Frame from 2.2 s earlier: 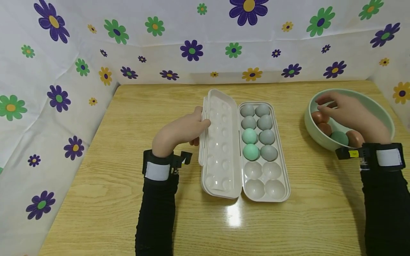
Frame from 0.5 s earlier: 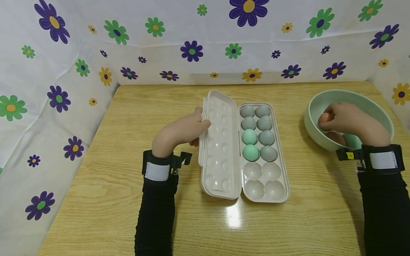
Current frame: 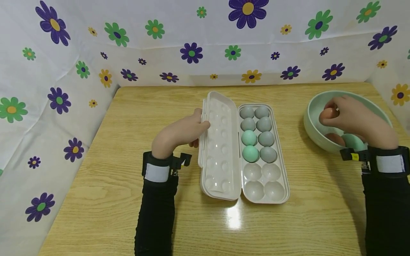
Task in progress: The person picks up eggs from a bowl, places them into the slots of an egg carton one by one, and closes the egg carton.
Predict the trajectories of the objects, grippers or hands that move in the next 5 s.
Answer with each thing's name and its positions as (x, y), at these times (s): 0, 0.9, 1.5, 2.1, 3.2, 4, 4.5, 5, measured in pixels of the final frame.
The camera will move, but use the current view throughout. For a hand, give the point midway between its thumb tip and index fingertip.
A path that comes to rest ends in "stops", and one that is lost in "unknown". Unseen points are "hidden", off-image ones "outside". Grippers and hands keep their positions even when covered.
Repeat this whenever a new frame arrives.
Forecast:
brown egg: (329, 114) (325, 113) (315, 117) (302, 124) (278, 141) (252, 169) stops
right hand: (311, 116) (307, 113) (296, 118) (286, 125) (263, 142) (241, 168) stops

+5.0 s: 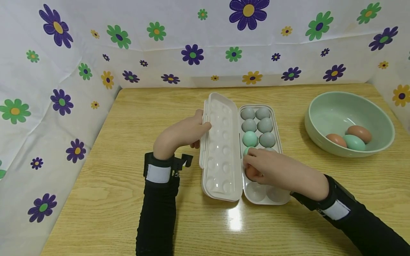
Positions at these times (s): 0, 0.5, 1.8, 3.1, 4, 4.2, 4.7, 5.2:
brown egg: (359, 134) (359, 134) (359, 134) (359, 134) (357, 133) (358, 131) (362, 126) (362, 121)
right hand: (241, 171) (240, 170) (300, 118) (342, 123) (339, 132) unknown

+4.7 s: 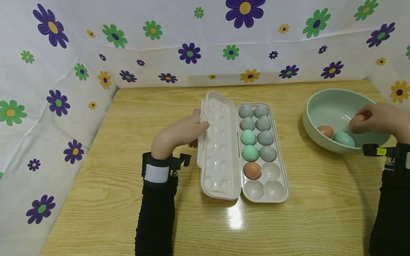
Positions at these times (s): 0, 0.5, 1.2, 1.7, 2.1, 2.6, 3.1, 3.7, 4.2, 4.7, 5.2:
brown egg: (359, 123) (359, 118) (359, 115) (354, 114) (346, 117) (327, 122) (304, 134) (278, 152) (269, 167) (270, 171) (269, 170)
right hand: (339, 126) (339, 120) (338, 115) (334, 115) (325, 117) (308, 124) (287, 135) (264, 153) (257, 165) stops

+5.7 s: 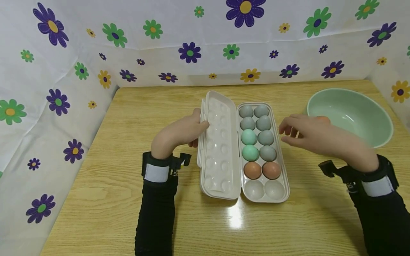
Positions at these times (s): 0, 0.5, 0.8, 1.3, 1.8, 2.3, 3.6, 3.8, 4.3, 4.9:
brown egg: (322, 120) (322, 120) (322, 120) (322, 120) (319, 120) (322, 120) (329, 117) (330, 116) (328, 116) (304, 126)
right hand: (270, 137) (301, 110) (317, 101) (307, 111) (303, 120) (306, 121) (310, 117) (310, 116) (308, 116) (288, 127)

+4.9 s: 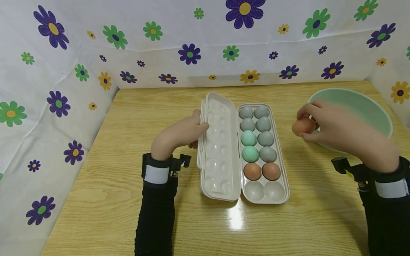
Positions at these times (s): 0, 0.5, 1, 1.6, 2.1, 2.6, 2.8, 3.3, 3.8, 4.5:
brown egg: (304, 127) (292, 138) (271, 160) (255, 185) (254, 191) stops
right hand: (288, 127) (277, 139) (256, 163) (243, 183) (241, 187) (242, 186) (242, 186) (245, 183) (263, 156) (308, 119)

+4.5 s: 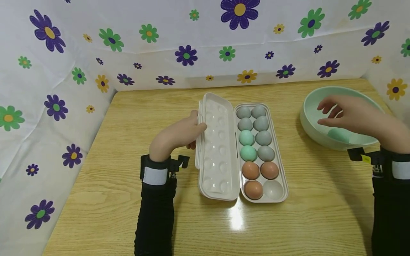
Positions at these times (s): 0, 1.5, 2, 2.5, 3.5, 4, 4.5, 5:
mint green egg: (339, 135) (339, 135) (338, 131) (336, 129) (340, 119) (336, 119) (325, 125) (306, 139)
right hand: (304, 118) (322, 134) (320, 130) (318, 128) (320, 119) (315, 119) (304, 126) (286, 140)

